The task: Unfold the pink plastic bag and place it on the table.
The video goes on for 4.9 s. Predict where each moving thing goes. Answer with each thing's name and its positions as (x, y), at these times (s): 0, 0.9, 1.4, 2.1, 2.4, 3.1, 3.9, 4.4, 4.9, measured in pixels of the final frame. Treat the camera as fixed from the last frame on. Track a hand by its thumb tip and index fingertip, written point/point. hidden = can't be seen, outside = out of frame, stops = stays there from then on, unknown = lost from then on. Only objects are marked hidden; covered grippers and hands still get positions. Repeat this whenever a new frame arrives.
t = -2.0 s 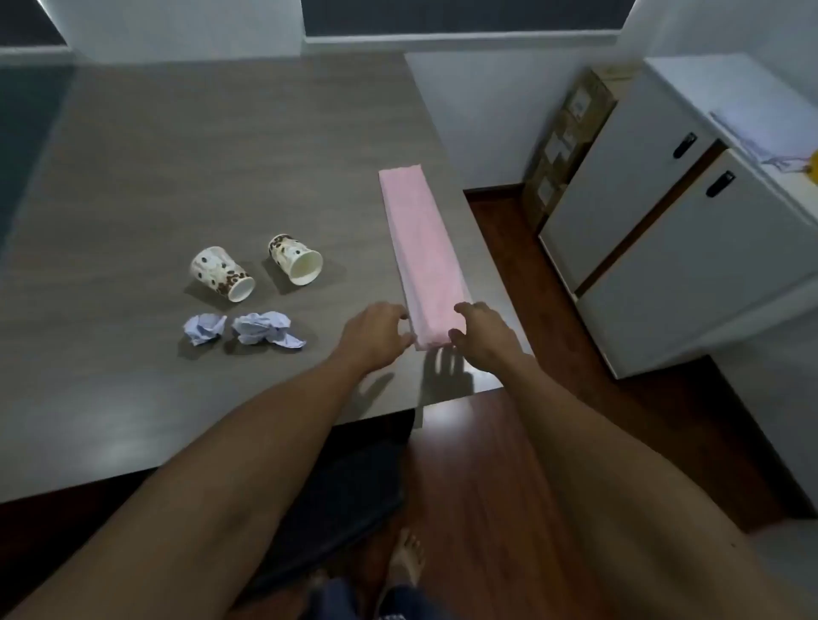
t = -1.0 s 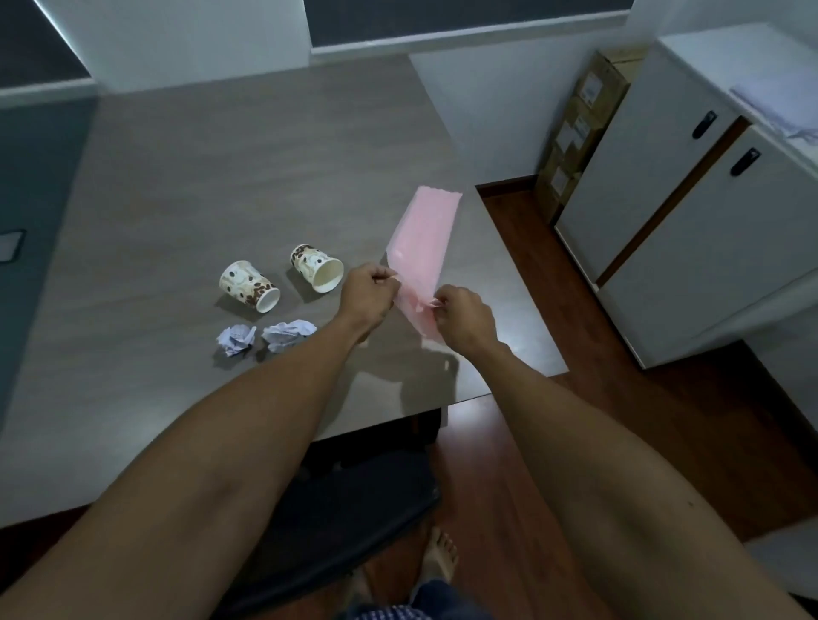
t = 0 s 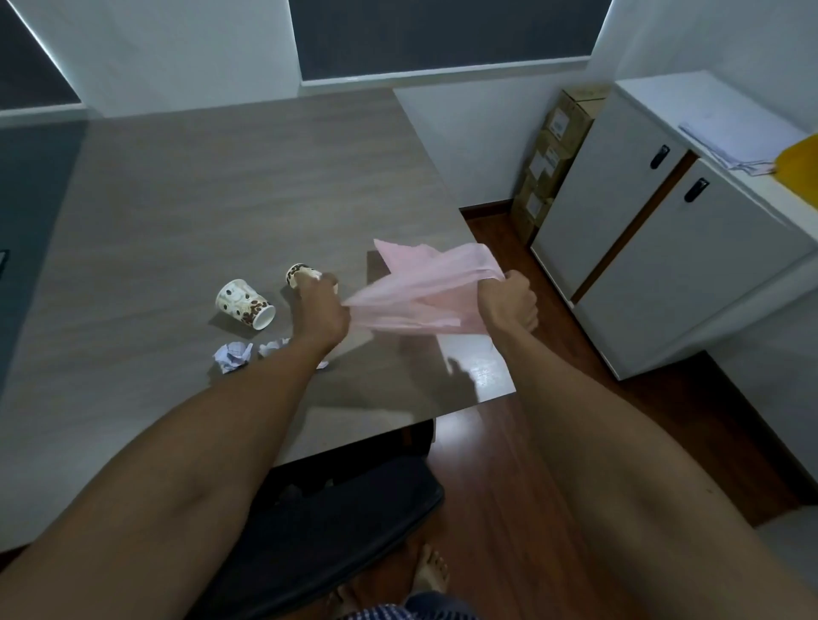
pink plastic bag: (426, 291) (429, 295) (445, 295) (408, 289) (409, 278) (407, 275) (427, 308) (355, 213) (58, 250)
left hand: (344, 311)/(336, 286) (328, 269)/(327, 273) (382, 254)/(395, 240) (339, 227)/(354, 219) (299, 242)/(284, 223) (332, 307)/(311, 243) (348, 337)/(346, 258) (281, 232)/(257, 171) outside
right hand: (492, 282)/(503, 275) (525, 252)/(505, 257) (504, 228)/(477, 241) (478, 304)/(505, 293) (529, 278)/(519, 260) (512, 306)/(489, 247) (512, 304)/(492, 245) (436, 237)/(437, 147) (204, 262)/(171, 183)

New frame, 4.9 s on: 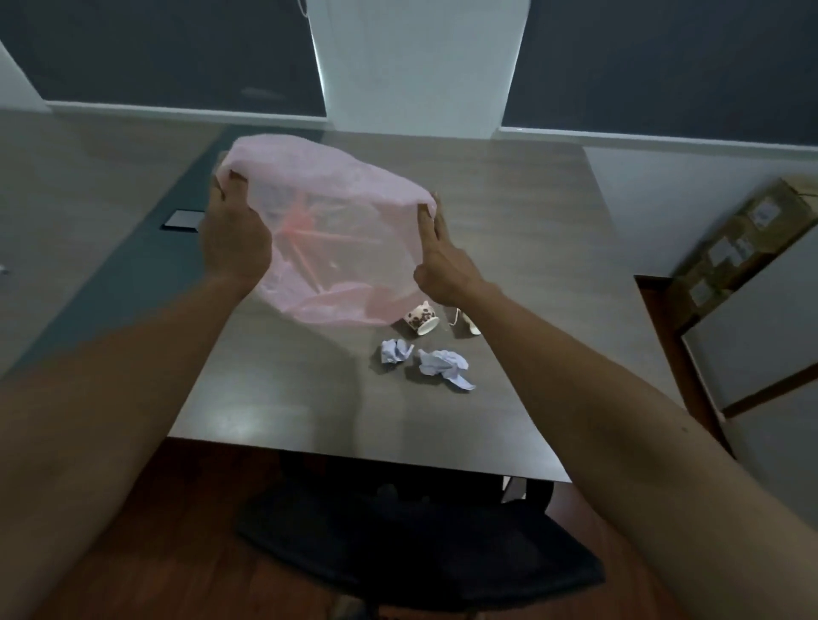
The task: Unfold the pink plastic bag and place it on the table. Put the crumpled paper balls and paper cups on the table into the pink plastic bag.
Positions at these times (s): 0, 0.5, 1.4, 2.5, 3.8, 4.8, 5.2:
pink plastic bag: (332, 233) (267, 291) (314, 321) (316, 315) (327, 307) (375, 301) (373, 298)
small crumpled paper ball: (396, 350) (385, 353) (292, 332) stops
patterned paper cup: (421, 317) (421, 317) (421, 317) (410, 304) (502, 326) stops
patterned paper cup: (468, 321) (468, 321) (468, 321) (468, 321) (468, 321) (466, 263) (454, 332)
left hand: (236, 206)/(230, 172) (222, 265)/(228, 236) (248, 286)/(270, 269) (280, 269)/(294, 244) (273, 271)/(287, 236) (308, 279)/(321, 246) (298, 277)/(313, 244)
right hand: (424, 269)/(426, 201) (389, 368)/(384, 341) (406, 358)/(429, 339) (411, 308)/(431, 295) (395, 317)/(390, 326) (452, 283)/(484, 267) (364, 306)/(387, 271)

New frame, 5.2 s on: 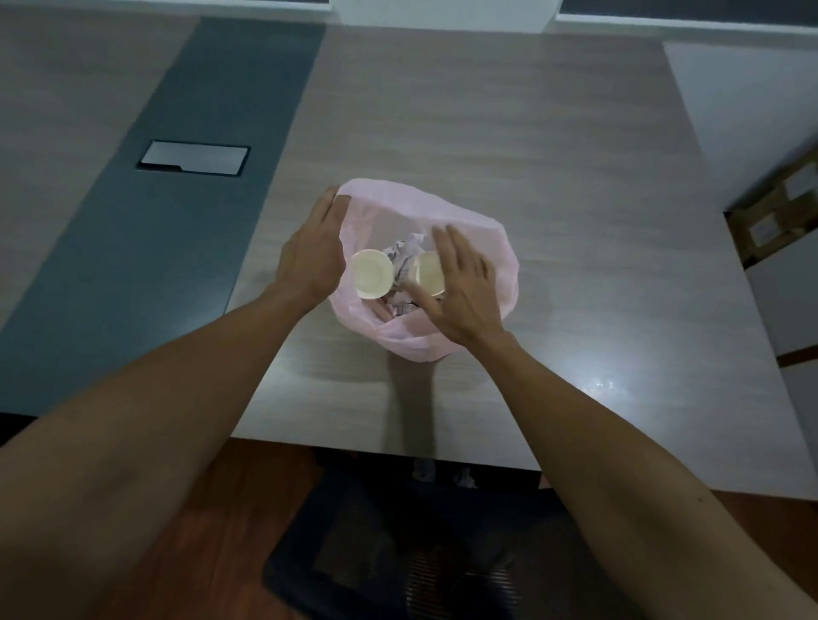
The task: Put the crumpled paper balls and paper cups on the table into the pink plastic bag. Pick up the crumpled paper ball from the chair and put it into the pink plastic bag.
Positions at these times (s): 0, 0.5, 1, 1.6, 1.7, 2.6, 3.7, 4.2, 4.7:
pink plastic bag: (422, 268) (414, 269) (545, 262) (536, 293) (536, 295) (556, 314) stops
black mesh office chair: (441, 550) (441, 550) (441, 550) (441, 550) (441, 550) (441, 550) (455, 600) outside outside
left hand: (325, 243)/(342, 197) (315, 252)/(324, 207) (452, 246)/(466, 202) (445, 297)/(461, 220) (446, 312)/(461, 227) (458, 448)/(435, 402) outside outside outside
right hand: (413, 281)/(441, 233) (514, 237)/(503, 252) (675, 225)/(664, 240) (614, 368)/(618, 286) (609, 370)/(615, 286) (627, 441)/(613, 421) outside outside outside

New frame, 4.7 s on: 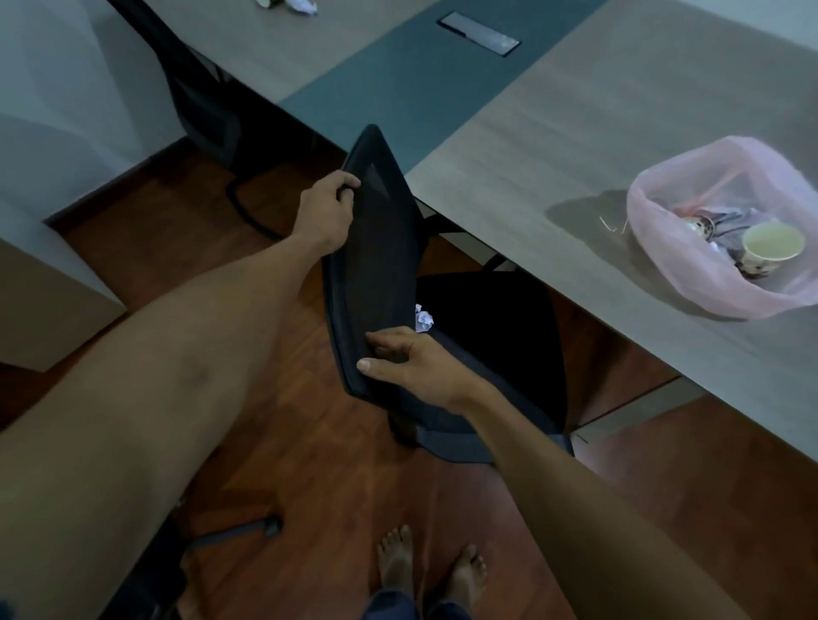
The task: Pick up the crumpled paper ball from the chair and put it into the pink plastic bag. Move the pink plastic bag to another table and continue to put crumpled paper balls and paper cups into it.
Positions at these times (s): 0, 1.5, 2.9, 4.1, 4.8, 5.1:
black mesh office chair: (396, 300) (521, 283) (521, 283) (521, 283) (340, 313) (344, 304)
crumpled white paper ball: (423, 318) (423, 318) (791, 259) (740, 229) stops
crumpled white paper ball: hidden (413, 355) (658, 224) (726, 251) stops
left hand: (344, 188)/(356, 186) (436, 347)/(407, 343) (701, 242)/(681, 216) (582, 162)/(581, 154) (352, 207)/(352, 183) (350, 208)/(355, 191)
right hand: (363, 361)/(365, 337) (437, 326)/(430, 302) (783, 276)/(792, 280) (668, 243)/(665, 231) (332, 302)/(381, 291) (322, 333)/(363, 297)

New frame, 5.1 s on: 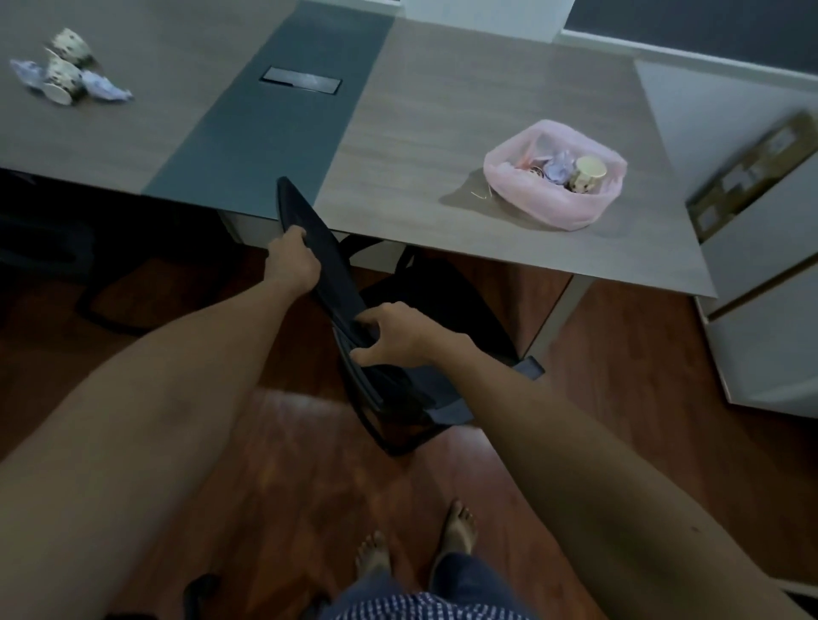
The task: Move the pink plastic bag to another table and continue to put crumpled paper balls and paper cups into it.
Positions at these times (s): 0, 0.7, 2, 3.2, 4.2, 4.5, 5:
pink plastic bag: (555, 175) (555, 175) (555, 175) (563, 172) (336, 99) (229, 94) (132, 75)
black mesh office chair: (358, 320) (446, 324) (486, 303) (464, 326) (464, 326) (464, 326) hidden
left hand: (306, 250)/(299, 235) (412, 271)/(392, 248) (480, 218)/(469, 216) (522, 159)/(543, 129) (289, 98)/(273, 40) (167, 96)/(154, 43) (70, 83)/(41, 22)
right hand: (349, 352)/(357, 314) (515, 327)/(499, 310) (619, 268)/(612, 258) (592, 190)/(602, 193) (370, 99)/(385, 38) (268, 91)/(276, 28) (187, 72)/(175, 12)

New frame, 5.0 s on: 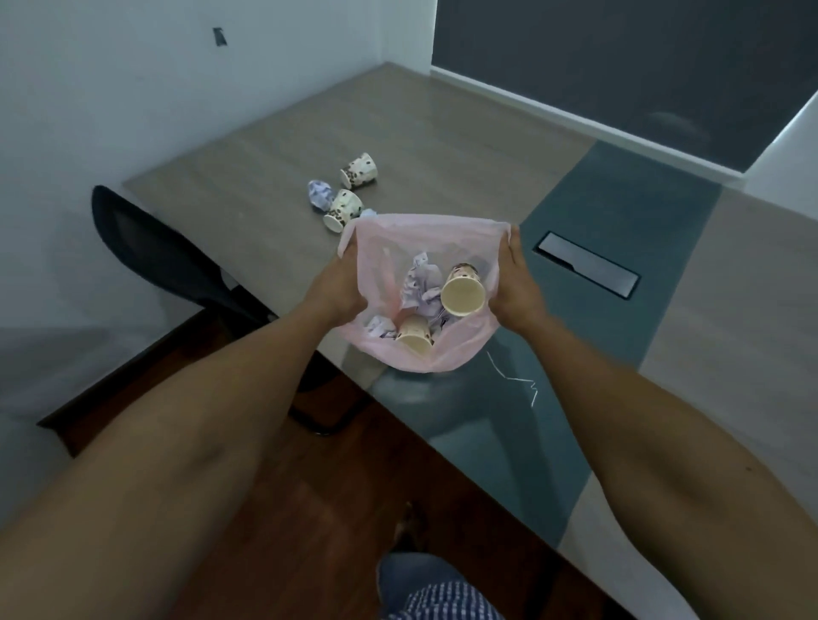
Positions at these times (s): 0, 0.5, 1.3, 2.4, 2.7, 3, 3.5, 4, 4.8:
pink plastic bag: (424, 291) (444, 198) (446, 207) (451, 226) (459, 234) (451, 234) (431, 201) (411, 190) (405, 186)
long crumpled paper ball: (368, 213) (368, 213) (368, 213) (381, 176) (390, 152) (417, 197) (396, 161) (377, 130) (377, 130)
patterned paper cup: (343, 211) (343, 211) (343, 211) (343, 211) (343, 211) (343, 211) (343, 211) (370, 204) (423, 189)
left hand: (359, 296)/(362, 227) (392, 194)/(399, 134) (388, 183)/(400, 160) (394, 201)/(398, 183) (418, 198)/(424, 178) (436, 237)/(444, 230) (422, 188)/(429, 178) (354, 198)/(353, 181) (406, 197)/(409, 174)
right hand: (486, 294)/(508, 229) (510, 233)/(531, 170) (470, 190)/(490, 168) (503, 169)/(502, 172) (512, 171)/(511, 175) (505, 170)/(511, 170) (503, 158)/(508, 167) (453, 149)/(460, 172) (458, 149)/(454, 162)

